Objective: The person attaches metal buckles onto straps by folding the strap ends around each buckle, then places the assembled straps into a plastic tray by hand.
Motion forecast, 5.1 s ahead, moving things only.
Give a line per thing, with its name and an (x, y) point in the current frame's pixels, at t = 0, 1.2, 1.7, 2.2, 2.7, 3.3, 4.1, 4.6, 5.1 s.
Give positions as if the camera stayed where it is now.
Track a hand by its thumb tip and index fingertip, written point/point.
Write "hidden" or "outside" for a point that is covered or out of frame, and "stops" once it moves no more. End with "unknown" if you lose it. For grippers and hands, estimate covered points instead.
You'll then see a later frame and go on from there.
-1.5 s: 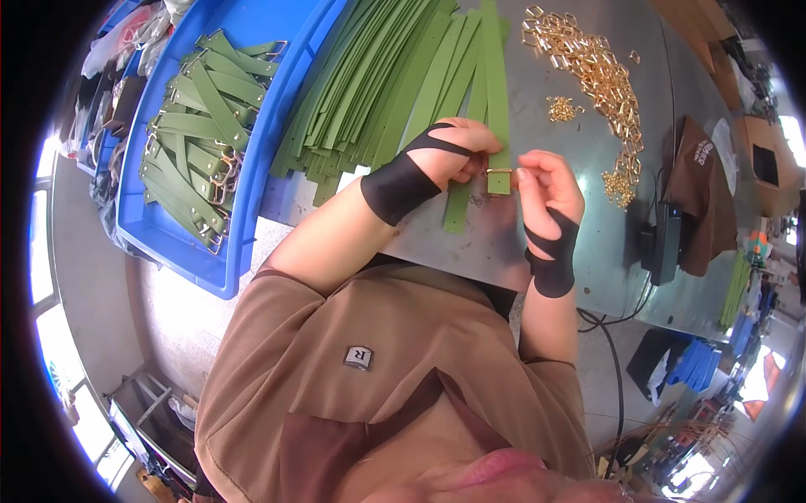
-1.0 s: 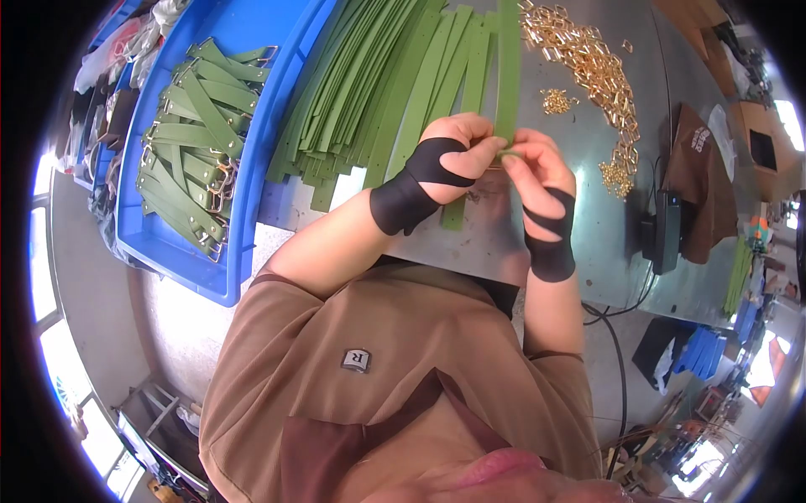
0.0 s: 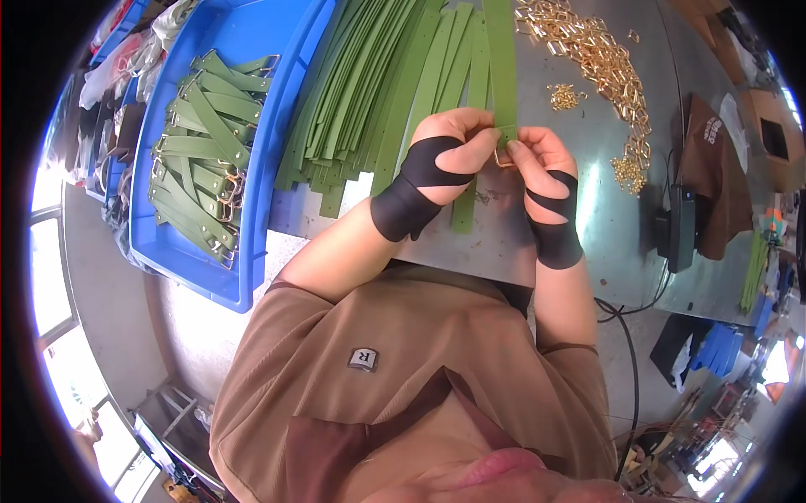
green strap: (502, 65) (496, 62) (506, 65) (483, 62) (474, 60) (493, 65) (522, 64) (489, 66) (494, 69)
left hand: (492, 135)/(495, 136) (497, 128)/(497, 133) (499, 134)/(501, 148) (489, 122)/(490, 138) (497, 126)/(498, 144) (506, 126)/(503, 146) (501, 127)/(506, 132) (495, 122)/(493, 131) (494, 126)/(493, 134)
right hand: (512, 144)/(508, 135) (512, 150)/(508, 149) (510, 151)/(508, 161) (510, 159)/(510, 137) (516, 149)/(510, 133) (526, 140)/(518, 146) (524, 149)/(521, 139) (515, 162)/(523, 146) (511, 161)/(517, 154)

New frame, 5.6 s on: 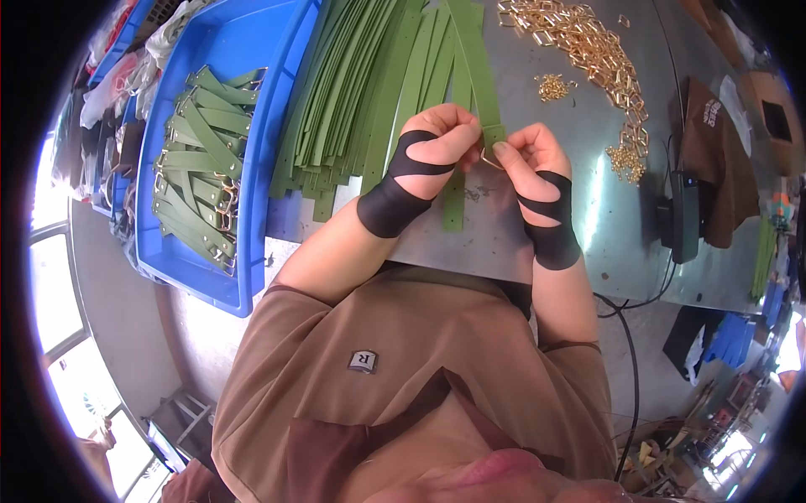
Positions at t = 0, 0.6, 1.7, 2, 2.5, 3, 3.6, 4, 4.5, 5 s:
green strap: (479, 65) (469, 69) (470, 59) (481, 62) (456, 53) (456, 55) (452, 55) (466, 57) (461, 52) (459, 53)
gold rectangular buckle: (492, 158) (493, 158) (492, 157) (498, 160) (486, 147) (485, 145) (483, 143) (488, 145) (485, 141) hidden
left hand: (474, 126)/(477, 134) (480, 127)/(474, 134) (480, 127)/(481, 130) (483, 129)/(483, 132) (468, 119)/(471, 125) (467, 115)/(465, 124) (468, 114)/(464, 124) (476, 119)/(475, 125) stops
right hand: (500, 145)/(506, 147) (503, 148)/(509, 139) (494, 140)/(490, 136) (501, 141)/(498, 146) (550, 119)/(551, 110) (561, 100)/(561, 92) (557, 100)/(560, 100) (497, 142)/(498, 139) (492, 136)/(492, 126) (493, 136)/(494, 129)

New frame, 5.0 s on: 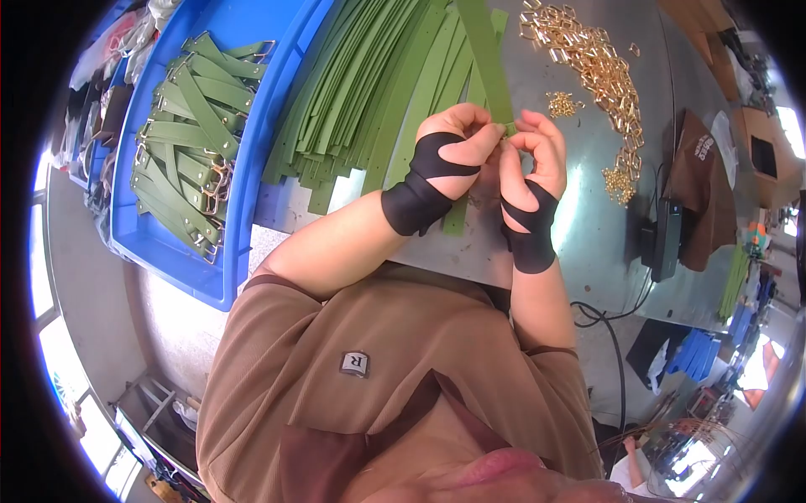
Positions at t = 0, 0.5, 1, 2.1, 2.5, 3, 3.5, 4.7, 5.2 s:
green strap: (489, 60) (491, 62) (504, 63) (451, 92) (437, 79) (446, 88) (433, 78) (423, 85) (379, 105)
gold rectangular buckle: hidden hidden hidden (535, 180) (528, 177) (522, 169) (517, 164) hidden hidden
left hand: (495, 128)/(496, 132) (495, 127)/(497, 130) (499, 133)/(502, 133) (507, 163)/(508, 172) (514, 159)/(519, 166) (502, 151)/(507, 151) (502, 143)/(504, 153) (500, 153)/(512, 158) (503, 164)/(517, 163)
right hand: (508, 147)/(511, 142) (512, 147)/(515, 138) (515, 139)/(515, 135) (525, 174)/(528, 172) (572, 185)/(580, 171) (616, 202)/(620, 202) (532, 178)/(527, 169) (519, 161)/(528, 154) (525, 174)/(527, 159)

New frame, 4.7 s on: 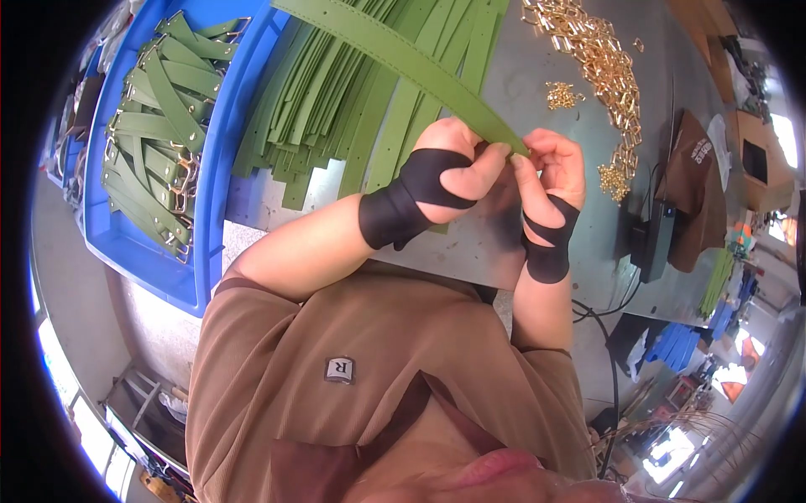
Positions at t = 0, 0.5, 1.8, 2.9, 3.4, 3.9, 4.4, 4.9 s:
green strap: (413, 68) (362, 89) (427, 126) (496, 102) (491, 105) (484, 105) (485, 101) (489, 92)
gold rectangular buckle: hidden hidden (535, 33) (528, 18) (509, 16) (492, 10) (490, 11) (485, 8)
gold rectangular buckle: hidden hidden hidden (625, 109) (482, 210) (479, 205) (476, 187) (483, 180)
left hand: (497, 148)/(509, 154) (499, 161)/(515, 161) (426, 156)/(439, 200) (479, 131)/(494, 138) (486, 148)/(469, 143) (481, 150)/(467, 144) (478, 152)/(467, 147) (482, 148)/(476, 146)
right hand: (516, 157)/(527, 151) (521, 171)/(526, 157) (533, 50)/(535, 37) (630, 114)/(628, 112) (503, 225)/(501, 214) (499, 205)/(495, 194) (487, 197)/(486, 193) (488, 202)/(488, 192)

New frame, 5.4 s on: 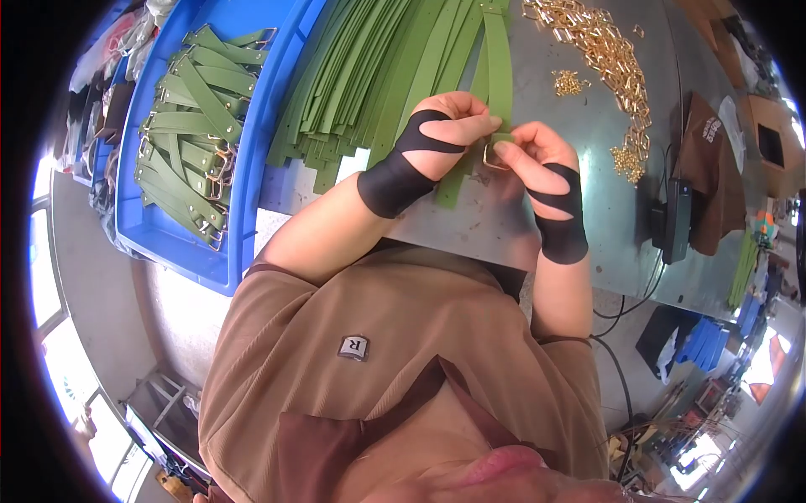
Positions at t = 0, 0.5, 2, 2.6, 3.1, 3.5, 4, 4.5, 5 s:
green strap: (500, 69) (481, 64) (478, 63) (467, 53) (467, 48) (467, 47) (466, 47) (414, 57) (465, 64)
gold rectangular buckle: (492, 5) outside outside outside outside outside outside (320, 41) outside
gold rectangular buckle: (495, 157) (496, 148) (508, 145) (501, 136) (500, 138) (499, 135) (533, 133) (522, 141) (512, 149)
left hand: (492, 121)/(489, 126) (491, 115)/(485, 123) (492, 117)/(492, 121) (485, 110)/(485, 117) (491, 117)/(486, 124) (492, 115)/(490, 121) (501, 113)/(505, 111) (490, 109)/(485, 136) (494, 124)/(494, 132)
right hand: (499, 144)/(506, 148) (506, 140)/(512, 132) (564, 106)/(568, 99) (556, 108)/(554, 105) (508, 132)/(507, 125) (505, 127)/(505, 119) (514, 128)/(525, 117) (502, 138)/(506, 124) (513, 136)/(508, 138)

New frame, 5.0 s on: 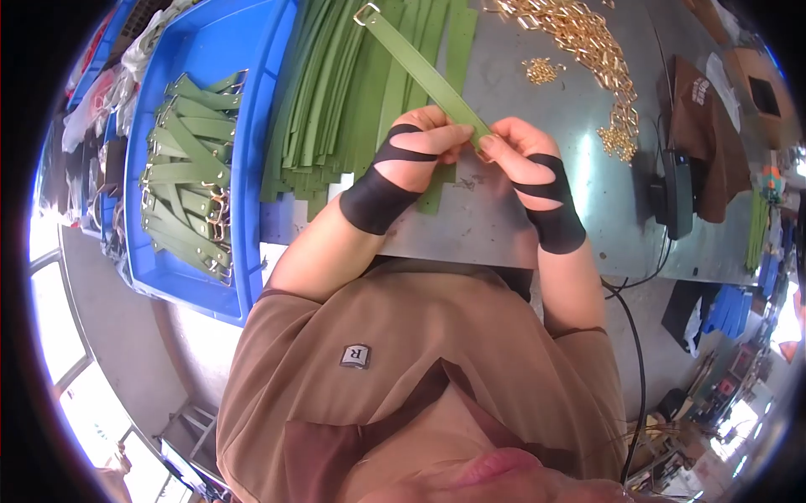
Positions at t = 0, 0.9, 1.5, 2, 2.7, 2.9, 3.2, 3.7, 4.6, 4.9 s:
green strap: (426, 75) (435, 78) (431, 77) (439, 85) (429, 77) (427, 73) stops
gold rectangular buckle: (366, 15) (385, 13) (373, 17) (389, 15) (364, 21) hidden hidden hidden (350, 31) (351, 31)
small gold rivet cap: hidden hidden hidden (625, 171) (511, 153) (484, 147) hidden hidden (482, 141) (485, 138)
right hand: (486, 138)/(482, 141) (625, 162)/(626, 159) (619, 159)/(623, 160) (631, 174)/(632, 168) (520, 156)/(511, 146) (495, 149)/(489, 142) (482, 142)/(482, 133) (487, 140)/(492, 120) (484, 142)/(488, 134) (486, 141)/(491, 136)

